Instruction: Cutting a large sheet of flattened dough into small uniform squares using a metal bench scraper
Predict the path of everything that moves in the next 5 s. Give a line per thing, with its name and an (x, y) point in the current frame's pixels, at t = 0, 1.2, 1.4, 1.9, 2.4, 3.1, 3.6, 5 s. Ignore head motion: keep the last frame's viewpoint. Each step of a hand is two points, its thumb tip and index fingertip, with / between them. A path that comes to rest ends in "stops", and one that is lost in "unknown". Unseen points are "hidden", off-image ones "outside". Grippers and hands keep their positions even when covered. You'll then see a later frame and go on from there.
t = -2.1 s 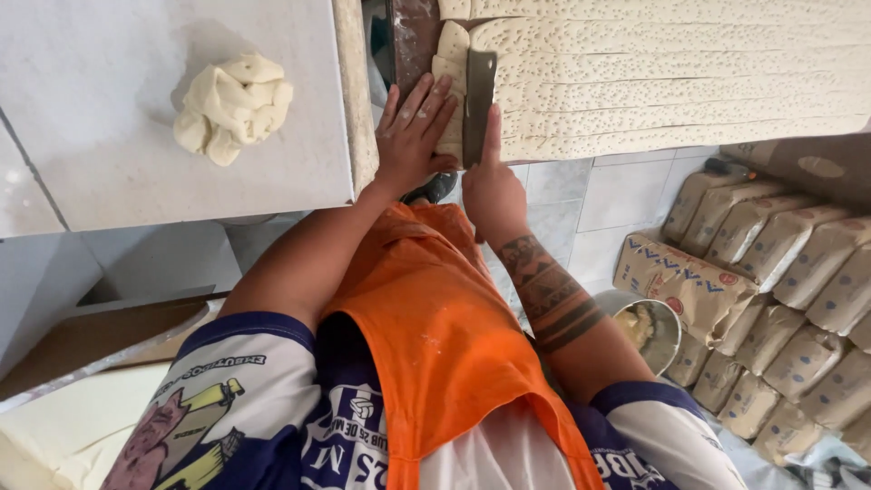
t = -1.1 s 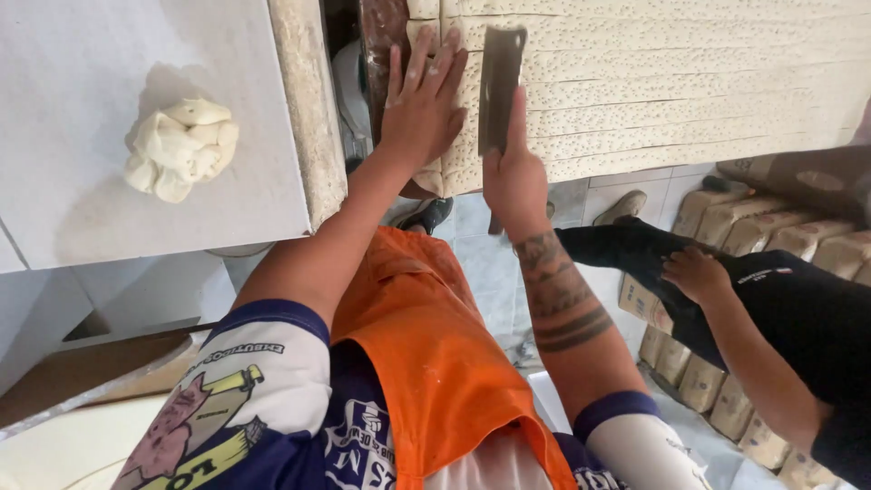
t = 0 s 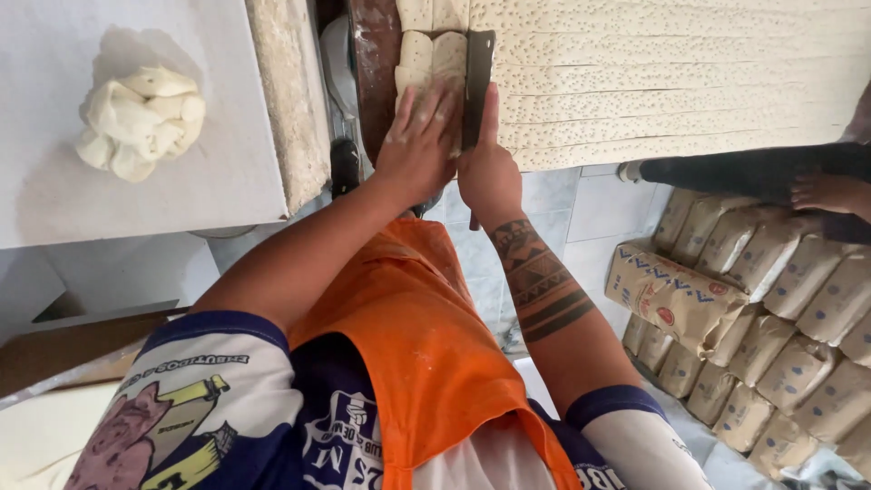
metal cleaver: (478, 93) outside outside (512, 70) (501, 178) outside (549, 62) (598, 126)
left hand: (466, 158)/(466, 98) (491, 6)/outside (485, 8)/outside (492, 13)/outside (489, 155)/(493, 91) (530, 31)/outside (526, 30)/outside (545, 94)/(547, 34)
right hand: (473, 163)/(500, 90) (525, 26)/outside outside (506, 139)/(532, 67) (500, 238)/(518, 182) (558, 4)/outside (540, 124)/(573, 57) (586, 183)/(619, 134)

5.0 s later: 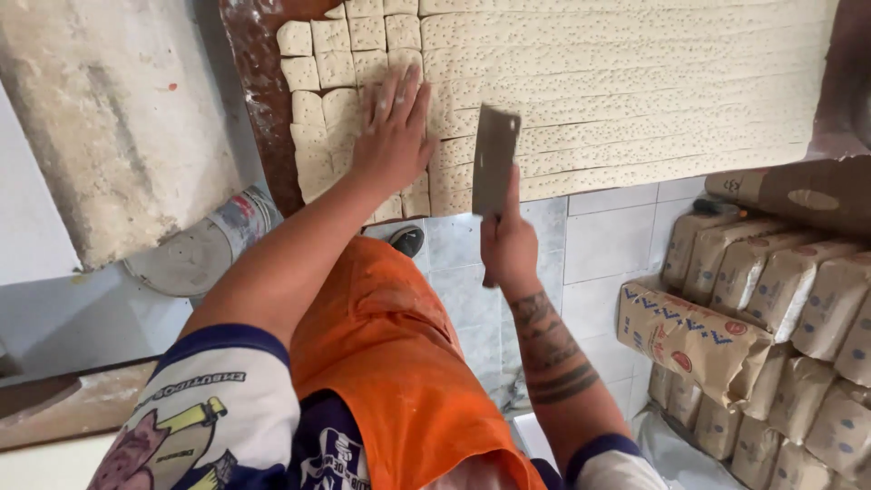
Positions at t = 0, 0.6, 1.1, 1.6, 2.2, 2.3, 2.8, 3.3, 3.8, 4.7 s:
metal cleaver: (495, 163) (455, 12) (462, 90) (471, 257) (490, 15) outside (491, 101) (494, 149) (494, 240) outside
left hand: (437, 138)/(427, 83) (441, 62)/outside (452, 189)/(449, 135) (458, 195)/(452, 141) (468, 92)/(473, 35) (472, 92)/(471, 36) (472, 87)/(468, 31) (476, 204)/(478, 152) (468, 192)/(479, 148) (499, 57)/outside
right hand: (495, 221)/(517, 170) (463, 50)/outside (464, 149)/(480, 83) (481, 308)/(483, 259) (495, 57)/outside (489, 40)/outside (493, 154)/(514, 93) (495, 200)/(515, 143) (500, 290)/(513, 238) (516, 22)/outside

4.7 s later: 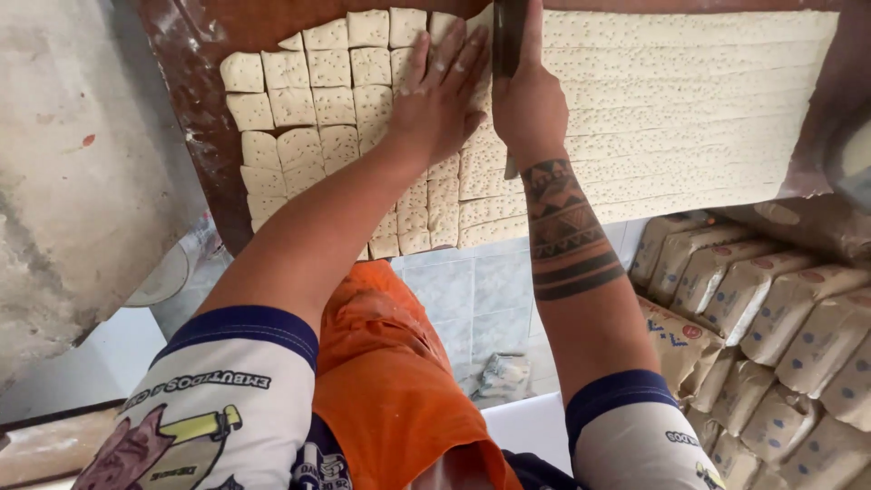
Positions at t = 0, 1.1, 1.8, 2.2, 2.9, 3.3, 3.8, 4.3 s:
metal cleaver: (508, 44) (500, 229) (550, 104) (548, 50) (534, 199) (533, 310) (578, 51) (565, 135)
left hand: (486, 113)/(490, 45) (488, 242)/(491, 186) (491, 121)/(519, 63) (523, 111)/(525, 42) (509, 232)/(512, 179) (512, 236)/(515, 183) (550, 110)/(560, 43) (542, 110)/(554, 47)
right hand: (506, 74)/(543, 2) (496, 281)/(514, 233) (546, 160)/(580, 102) (541, 99)/(582, 30) (532, 247)/(558, 193) (543, 351)/(554, 309) (574, 75)/(614, 12) (560, 188)/(588, 130)

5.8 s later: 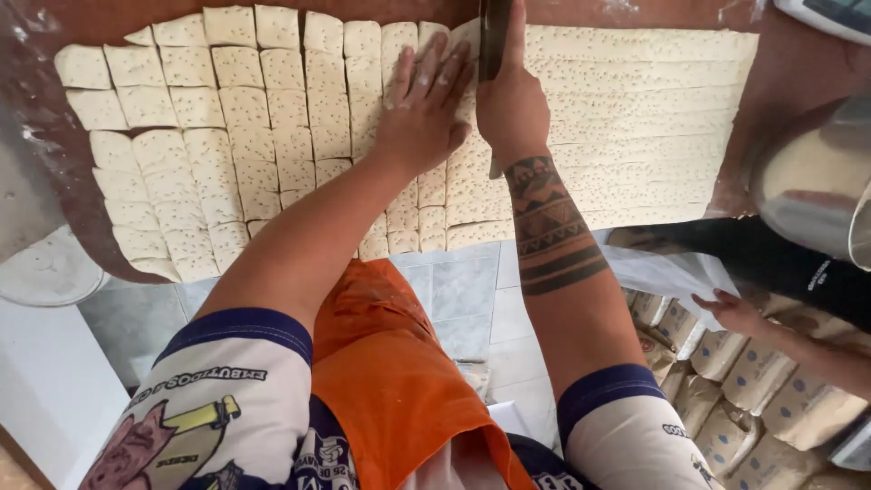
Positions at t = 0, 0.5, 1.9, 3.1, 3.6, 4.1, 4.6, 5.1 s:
metal cleaver: (493, 44) (489, 145) (526, 55) (507, 224) (523, 286) (555, 36) (541, 140) (535, 224)
left hand: (471, 124)/(474, 58) (469, 240)/(463, 163) (492, 126)/(506, 56) (489, 236)/(492, 187) (503, 231)/(499, 191) (533, 107)/(536, 36) (525, 113)/(537, 56) (519, 222)/(521, 170)
right hand: (492, 82)/(527, 7) (487, 199)/(512, 139) (523, 98)/(552, 35) (499, 271)/(526, 224) (513, 331)/(544, 292) (552, 84)/(586, 10) (535, 197)/(562, 137) (535, 276)/(554, 221)

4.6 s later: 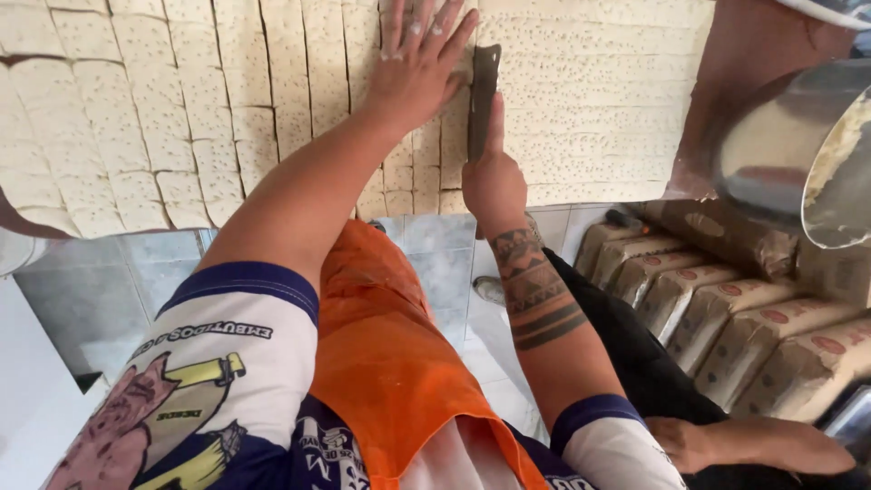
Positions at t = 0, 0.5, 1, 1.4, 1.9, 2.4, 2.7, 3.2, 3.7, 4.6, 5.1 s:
metal cleaver: (482, 103) (478, 196) (474, 246) (531, 107) outside (519, 98) (507, 188) (492, 278) (561, 24) (542, 102) (512, 268)
left hand: (466, 75)/(474, 11) (467, 198)/(466, 139) (466, 194)/(467, 135) (484, 103)/(488, 42) (507, 70)/outside (488, 202)/(493, 143) (486, 192)/(490, 139) (486, 189)/(492, 137) (526, 61)/outside (511, 197)/(521, 141) (514, 192)/(518, 139)
right hand: (478, 167)/(503, 100) (480, 252)/(498, 193) (471, 294)/(492, 249) (524, 172)/(556, 112) (524, 60)/outside (511, 155)/(543, 88) (505, 244)/(527, 185) (496, 315)/(514, 275) (549, 83)/(590, 19) (537, 153)/(566, 85) (519, 310)/(530, 268)

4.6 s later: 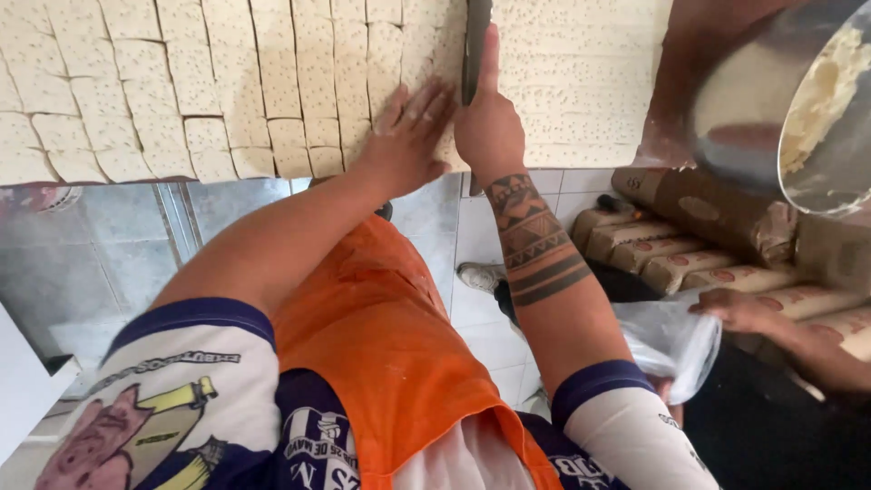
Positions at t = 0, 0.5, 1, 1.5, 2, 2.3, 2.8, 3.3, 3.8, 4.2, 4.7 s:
metal cleaver: (475, 52) (461, 247) outside (512, 12) (502, 104) (493, 212) (548, 15) outside (531, 83) (519, 196) (576, 108)
left hand: (449, 164)/(457, 100) (456, 160)/(456, 99) (491, 10)/outside (502, 3)/outside (477, 162)/(484, 97) (480, 161)/(487, 102) (513, 34)/outside (524, 15)/outside (502, 158)/(516, 93) (506, 152)/(516, 92) (528, 51)/outside
right hand: (475, 113)/(500, 31) (469, 293)/(480, 247) (524, 31)/outside (508, 87)/(538, 6) (502, 160)/(528, 86) (496, 268)/(510, 209) (546, 73)/outside (541, 29)/outside (530, 128)/(558, 54) (521, 250)/(536, 194) (565, 176)/(601, 119)

